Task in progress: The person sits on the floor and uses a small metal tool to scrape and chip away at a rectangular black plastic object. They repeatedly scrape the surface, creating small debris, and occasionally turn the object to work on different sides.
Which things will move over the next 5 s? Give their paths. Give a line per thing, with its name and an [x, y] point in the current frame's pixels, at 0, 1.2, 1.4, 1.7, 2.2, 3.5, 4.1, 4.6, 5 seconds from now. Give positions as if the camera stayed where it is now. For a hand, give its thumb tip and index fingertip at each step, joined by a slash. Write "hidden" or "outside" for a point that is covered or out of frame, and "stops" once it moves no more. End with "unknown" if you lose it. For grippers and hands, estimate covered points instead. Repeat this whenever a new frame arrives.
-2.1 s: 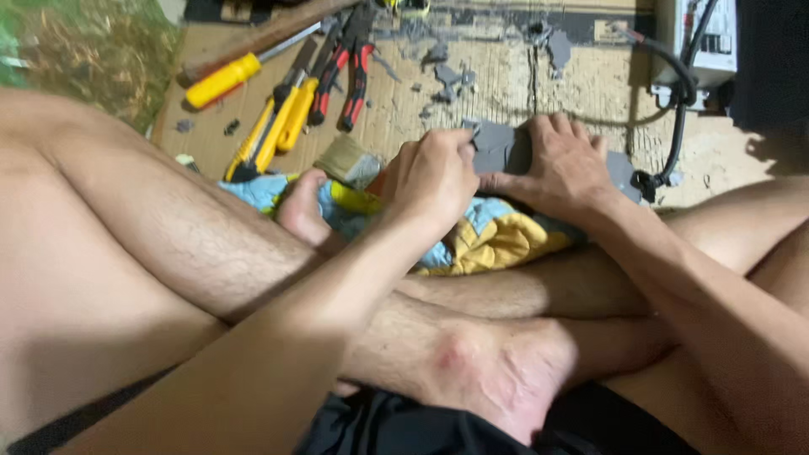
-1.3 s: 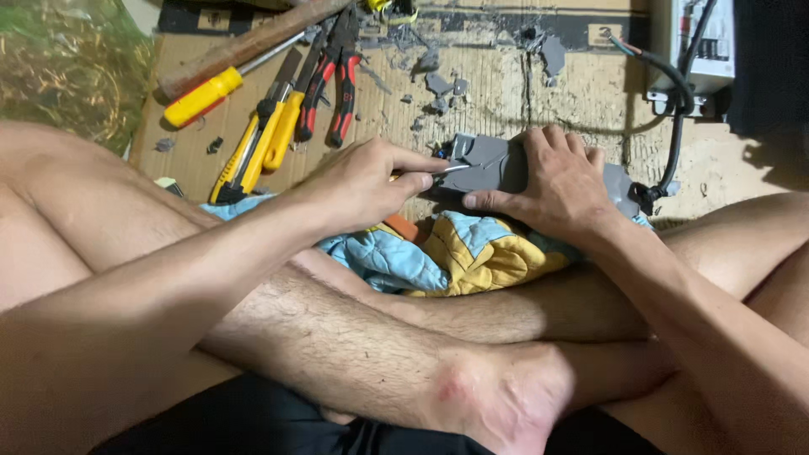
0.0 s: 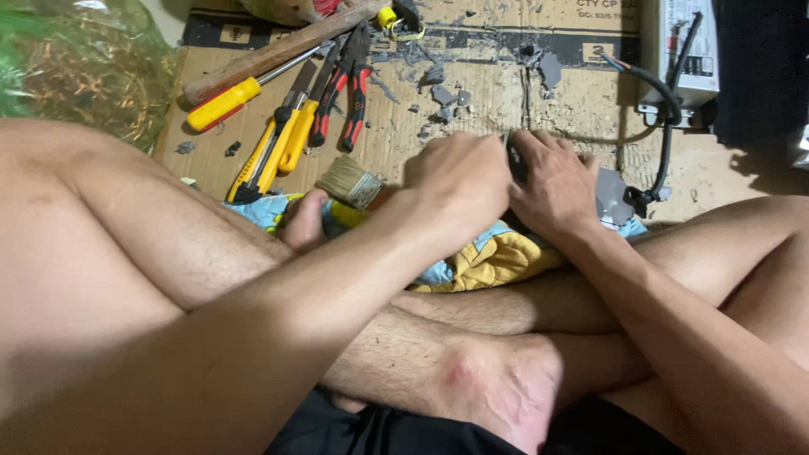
small metal scraping tool: hidden [468, 188] [472, 186] [481, 182] [498, 166] [450, 177] [451, 184] [455, 167] [459, 154]
rectangular black and grey block with cable: [556, 185] [535, 184] [532, 185] [531, 186] [537, 181] [531, 185] [534, 186] [525, 185] [533, 175]
left hand: [485, 178]/[488, 197] [443, 209]/[458, 188] [447, 211]/[461, 188] [469, 203]/[473, 183] [476, 198]/[474, 196] [440, 199]/[452, 188] [435, 201]/[441, 189] [430, 225]/[441, 227] [453, 192]/[457, 175]
right hand: [505, 176]/[511, 149] [513, 220]/[550, 161] [513, 220]/[547, 165] [513, 216]/[545, 159] [515, 209]/[551, 152] [487, 160]/[507, 148] [481, 168]/[501, 153] [577, 101]/[599, 97] [486, 202]/[531, 143]

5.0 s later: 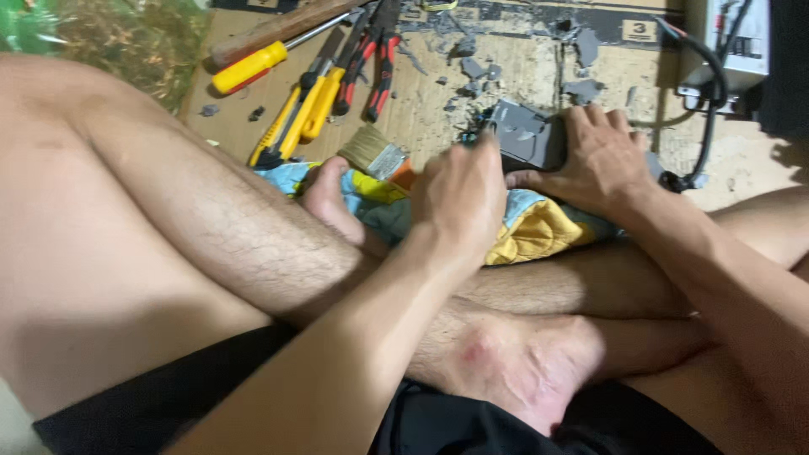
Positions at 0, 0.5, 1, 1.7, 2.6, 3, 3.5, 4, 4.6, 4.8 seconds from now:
small metal scraping tool: [490, 125] [488, 152] [499, 152] [496, 142] [475, 145] [481, 143] [488, 141] [491, 128] [495, 113] hidden
rounded grey coating fragment: hidden hidden hidden [519, 132] [605, 105] [652, 91] stops
left hand: [482, 164]/[487, 148] [459, 201]/[478, 176] [481, 194]/[490, 165] [490, 154]/[500, 154] [458, 175]/[473, 155] [488, 146]/[483, 161] [479, 181]/[485, 180] [495, 162]/[490, 161] [497, 166]/[492, 174] [495, 159]/[495, 163]
right hand: [513, 181]/[563, 122] [505, 180]/[564, 121] [506, 179]/[565, 122] [506, 169]/[520, 120] [629, 52]/[665, 61] [526, 144]/[556, 115] [503, 171]/[557, 117] [512, 174]/[561, 118] [517, 174]/[559, 121] [519, 178]/[560, 123]

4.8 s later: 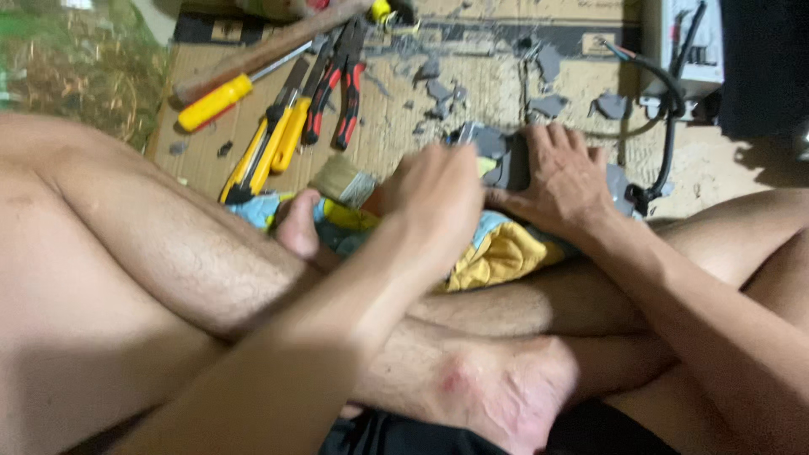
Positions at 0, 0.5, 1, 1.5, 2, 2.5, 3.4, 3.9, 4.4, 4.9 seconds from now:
left hand: [459, 186]/[461, 187] [458, 180]/[461, 190] [460, 179]/[458, 186] [459, 178]/[463, 182] [461, 181]/[461, 185] [460, 201]/[463, 206] [457, 202]/[469, 175] [453, 203]/[466, 172] [470, 192]/[476, 186] [471, 193]/[475, 191]
right hand: [490, 196]/[527, 140] [492, 195]/[525, 139] [488, 194]/[528, 138] [485, 190]/[528, 136] [484, 191]/[528, 137] [493, 196]/[527, 140] [476, 192]/[525, 136] [474, 191]/[526, 136] [486, 194]/[526, 138] [494, 195]/[527, 139]

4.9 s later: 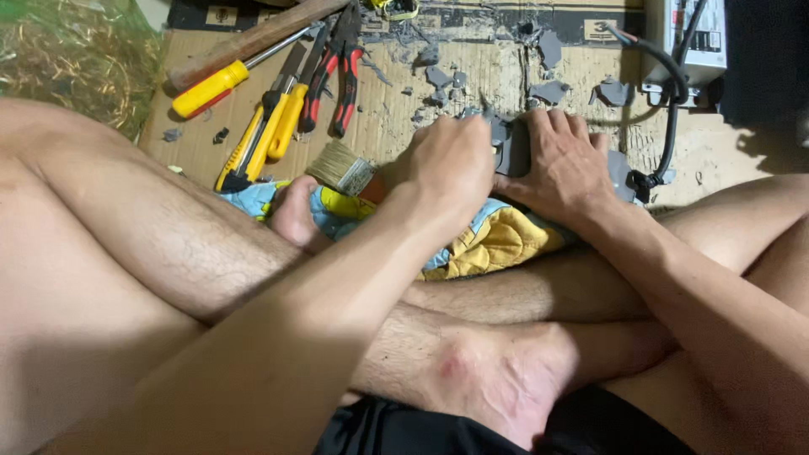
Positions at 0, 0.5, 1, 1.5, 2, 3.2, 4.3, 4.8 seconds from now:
light grey coating fragment: hidden hidden hidden hidden hidden hidden [505, 102] [552, 109]
left hand: [469, 187]/[473, 185] [490, 199]/[480, 205] [486, 187]/[478, 190] [467, 176]/[471, 180] [490, 194]/[478, 199] [484, 177]/[484, 178] [428, 200]/[446, 178] [435, 196]/[456, 168]
right hand: [493, 190]/[527, 133] [495, 193]/[529, 138] [499, 196]/[526, 134] [493, 192]/[528, 133] [498, 193]/[525, 134] [495, 194]/[526, 134] [498, 99]/[515, 111] [549, 109]/[579, 98]

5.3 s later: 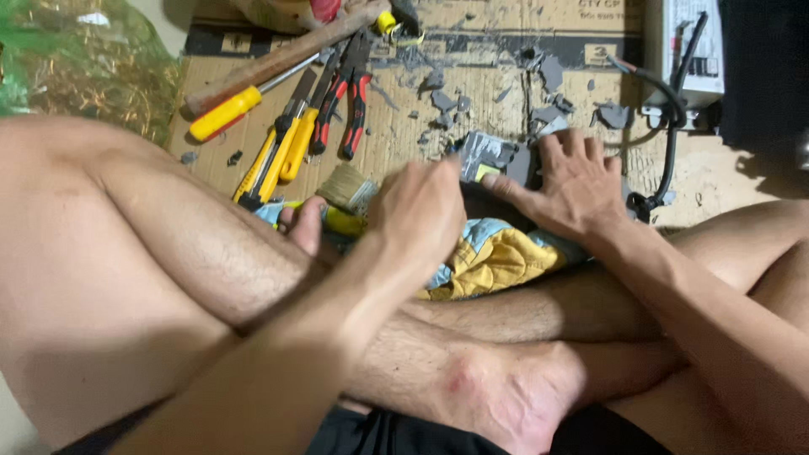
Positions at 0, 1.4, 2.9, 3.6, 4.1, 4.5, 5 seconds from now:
small metal scraping tool: [460, 154] [478, 143] hidden [475, 154] [466, 155] stops
left hand: [455, 193]/[461, 182] [479, 185]/[475, 188] [477, 193]/[472, 202] [460, 203]/[475, 186] [455, 192]/[464, 183] [443, 198]/[455, 185] [447, 205]/[454, 181]
right hand: [483, 168]/[541, 145] [481, 184]/[542, 151] [487, 191]/[542, 151] [475, 185]/[540, 147] stops

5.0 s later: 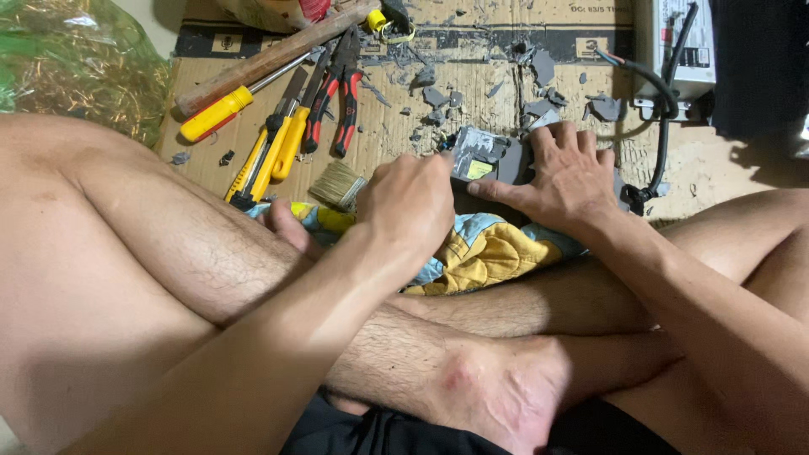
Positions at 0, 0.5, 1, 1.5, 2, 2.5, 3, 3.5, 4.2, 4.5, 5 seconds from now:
small metal scraping tool: [451, 150] hidden hidden hidden [437, 161] [442, 157] [446, 153] [451, 149] hidden hidden hidden
left hand: [437, 204]/[444, 180] [441, 194]/[444, 180] [452, 184]/[455, 179] [446, 188]/[447, 175] [425, 205]/[438, 187] [447, 188]/[451, 182] [450, 184]/[447, 182] [447, 189]/[448, 182] [460, 185]/[451, 179] [457, 186]/[450, 183] [445, 184]/[445, 179]
right hand: [464, 182]/[529, 145] [468, 183]/[529, 146] [468, 184]/[531, 147] [469, 182]/[527, 143] [454, 182]/[497, 135] stops

